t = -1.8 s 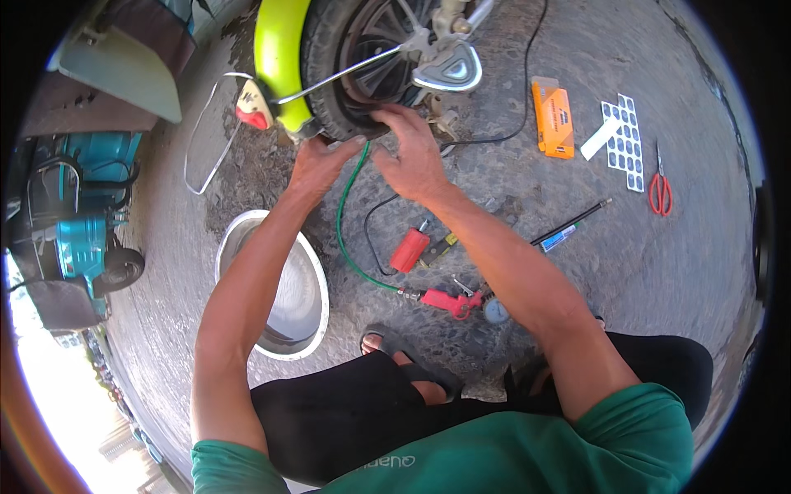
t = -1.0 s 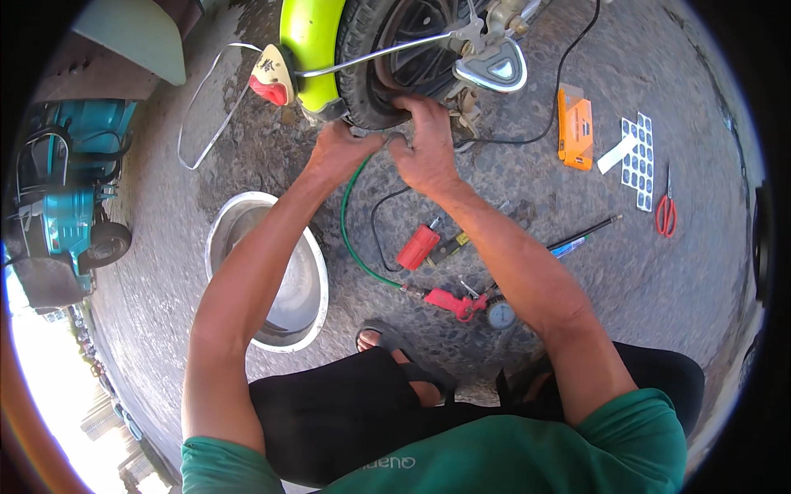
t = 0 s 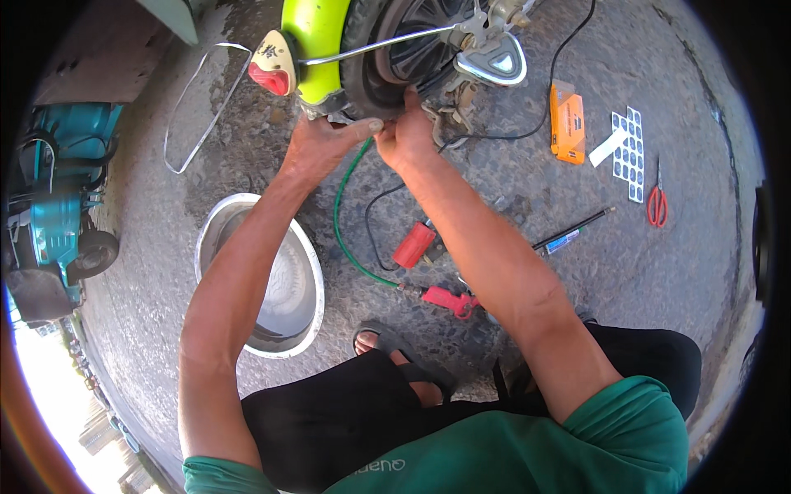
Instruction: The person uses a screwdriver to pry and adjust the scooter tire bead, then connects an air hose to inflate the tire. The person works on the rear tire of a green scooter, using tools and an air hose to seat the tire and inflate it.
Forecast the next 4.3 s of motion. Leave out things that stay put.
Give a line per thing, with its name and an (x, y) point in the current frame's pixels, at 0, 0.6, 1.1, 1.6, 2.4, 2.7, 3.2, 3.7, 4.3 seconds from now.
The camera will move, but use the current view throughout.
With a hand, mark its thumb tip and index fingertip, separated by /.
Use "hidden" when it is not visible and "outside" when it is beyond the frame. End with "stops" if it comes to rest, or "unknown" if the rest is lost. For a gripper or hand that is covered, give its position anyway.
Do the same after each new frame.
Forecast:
scooter wheel with black tire: (410, 44) (397, 44) (402, 41) (396, 40) (394, 40) (401, 46) (396, 42) (401, 46) (400, 48)
left hand: (379, 127)/(361, 93) (373, 111)/(354, 84) (372, 114)/(354, 93) (368, 118)/(353, 103) (363, 118)/(346, 102) (368, 119)/(355, 100) (368, 117)/(350, 87) (374, 115)/(354, 86) (375, 116)/(356, 91)
right hand: (414, 85)/(390, 81) (384, 129)/(395, 98) (383, 130)/(386, 97) (380, 139)/(379, 108) (379, 141)/(370, 102) (374, 137)/(366, 101) (381, 137)/(374, 95) (412, 134)/(413, 93) (414, 127)/(407, 95)

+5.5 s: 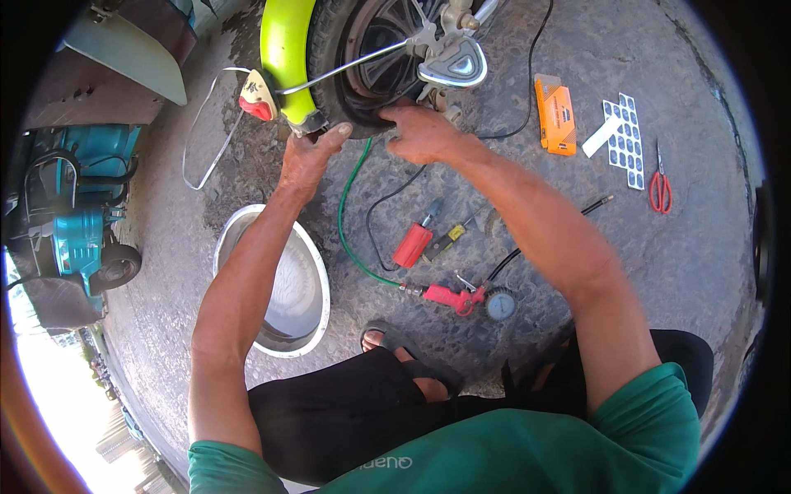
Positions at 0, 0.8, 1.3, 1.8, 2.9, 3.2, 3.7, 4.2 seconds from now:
yellow and black screwdriver: (455, 232) (455, 232) (455, 232) (455, 232) (455, 232) (455, 231) (460, 214) (440, 147)
scooter wheel with black tire: (378, 59) (386, 53) (384, 56) (386, 52) (374, 76) (365, 73) (376, 67) (392, 37)
left hand: (347, 127)/(336, 115) (361, 128)/(341, 108) (368, 131)/(353, 114) (370, 129)/(353, 120) (371, 114)/(350, 97) (353, 109)/(331, 87) (366, 99)/(332, 80) (371, 100)/(354, 90)
right hand: (394, 140)/(382, 113) (391, 101)/(394, 102) (386, 95)/(388, 94) (401, 93)/(398, 97) (455, 173)/(462, 182) (452, 237)/(479, 255) (455, 219)/(468, 224) (441, 159)/(446, 150)

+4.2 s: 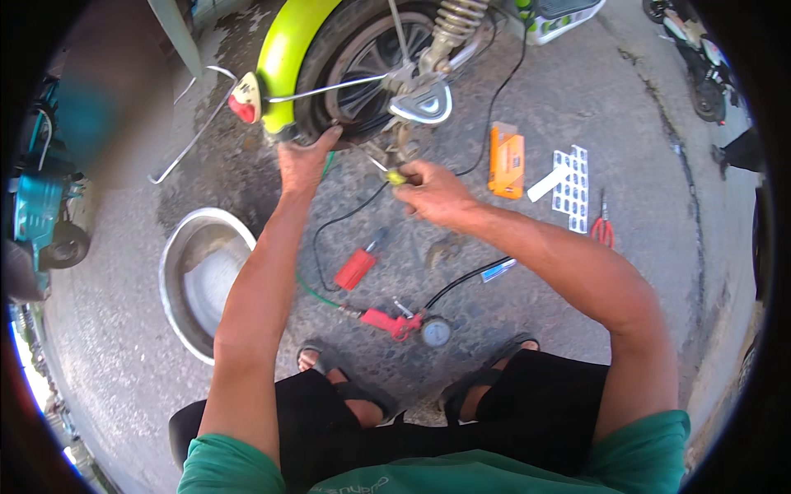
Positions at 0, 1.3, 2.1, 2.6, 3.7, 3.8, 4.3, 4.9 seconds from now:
yellow and black screwdriver: (397, 178) (362, 152) (344, 178) (328, 186) (296, 198) (307, 211) (279, 161) (299, 127)
left hand: (341, 126)/(327, 115) (332, 135)/(318, 112) (326, 131)/(309, 103) (328, 132)/(309, 107) (331, 137)/(320, 111) stops
right hand: (394, 191)/(400, 183) (411, 163)/(414, 156) (390, 194)/(404, 180) (336, 210)/(347, 213) (319, 230)/(328, 234) (331, 245)/(341, 242) (397, 150)/(399, 122) (367, 119)/(397, 113)

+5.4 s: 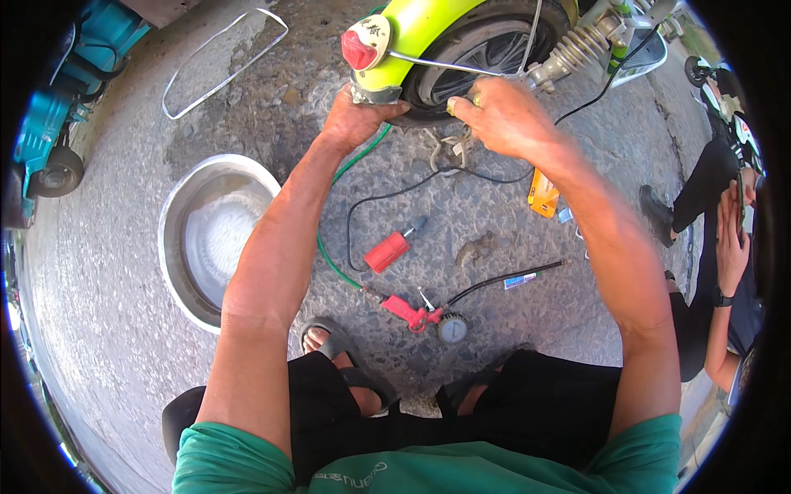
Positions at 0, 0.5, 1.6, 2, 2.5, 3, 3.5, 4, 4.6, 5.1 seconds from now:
yellow and black screwdriver: (455, 106) (455, 142) (429, 170) (400, 163) (403, 166) (396, 168) (390, 167) (466, 164) (461, 117) (454, 116)
scooter wheel with black tire: (476, 58) (472, 63) (462, 64) (433, 79) (455, 65) (458, 68) (462, 66) (466, 64) (484, 64) (476, 61)
left hand: (409, 107)/(399, 81) (406, 108)/(398, 80) (397, 106)/(388, 76) (395, 104)/(385, 84) (387, 96)/(377, 78) (397, 114)/(380, 88) (408, 91)/(394, 73) (409, 92)/(392, 62) (417, 94)/(403, 64) (415, 95)/(401, 66)
right hand: (455, 106)/(483, 111) (454, 163)/(473, 147) (421, 200)/(441, 200) (382, 198)/(401, 202) (379, 199)/(394, 207) (373, 210)/(387, 225) (370, 214)/(379, 224) (487, 197)/(489, 163) (475, 131)/(486, 122) (465, 131)/(484, 123)

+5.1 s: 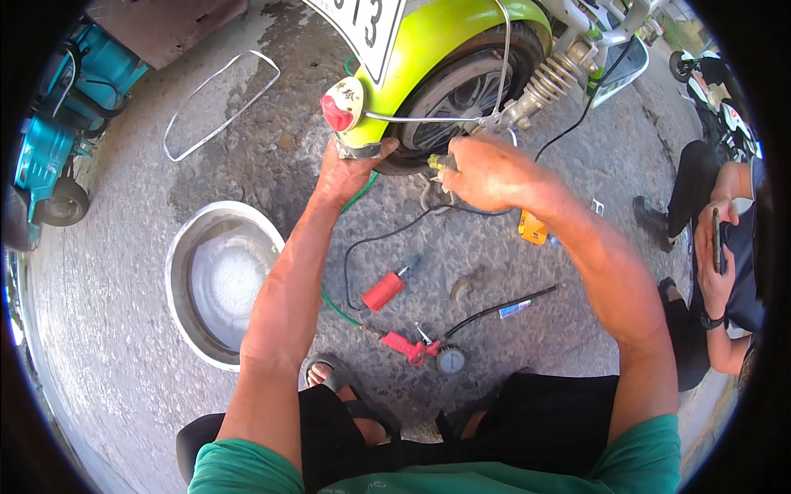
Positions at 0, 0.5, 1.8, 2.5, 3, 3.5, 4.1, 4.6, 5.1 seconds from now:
yellow and black screwdriver: (436, 162) (448, 202) (380, 231) (438, 247) (445, 234) (465, 169) (440, 156) (446, 199) (389, 217)
left hand: (399, 144)/(385, 115) (397, 143)/(380, 107) (395, 148)/(378, 120) (397, 168)/(384, 150) (387, 152)/(370, 124) (392, 158)/(377, 131) stops
right hand: (447, 176)/(466, 165) (461, 229)/(473, 217) (361, 256)/(379, 256) (441, 274)/(456, 285) (451, 257)/(459, 261) (481, 186)/(489, 167) (443, 162)/(467, 160) (455, 230)/(473, 217) (368, 248)/(386, 247)

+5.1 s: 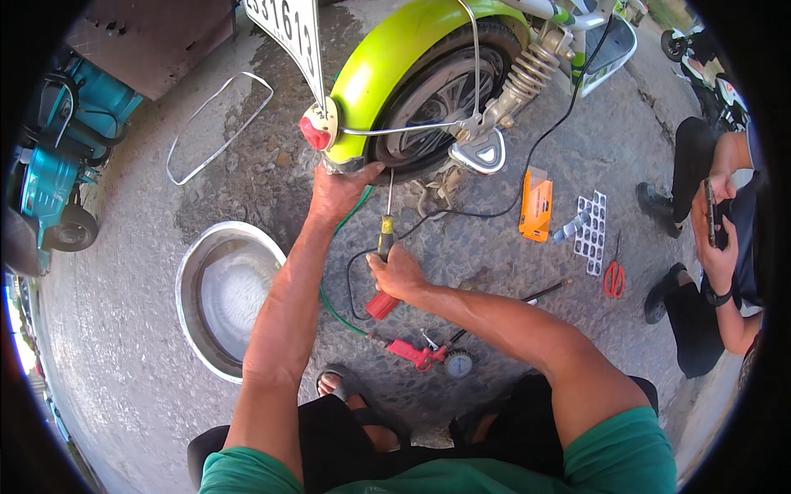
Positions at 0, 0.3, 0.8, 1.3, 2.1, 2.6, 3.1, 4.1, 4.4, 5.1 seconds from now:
yellow and black screwdriver: (387, 226) (391, 229) (378, 230) (432, 275) (443, 260) (443, 260) (443, 260) (444, 184) (431, 170) (427, 165)
scooter wheel with black tire: (438, 106) (432, 107) (435, 106) (434, 107) (432, 111) (424, 116) (425, 110) (440, 106) stops
right hand: (368, 258)/(386, 256) (376, 265)/(387, 268) (373, 274)/(383, 276) (455, 297)/(462, 288) (409, 203)/(418, 164) (402, 198)/(409, 171) (407, 205)/(414, 177) (475, 206)/(472, 179) (452, 179)/(462, 169) (438, 169)/(447, 158)

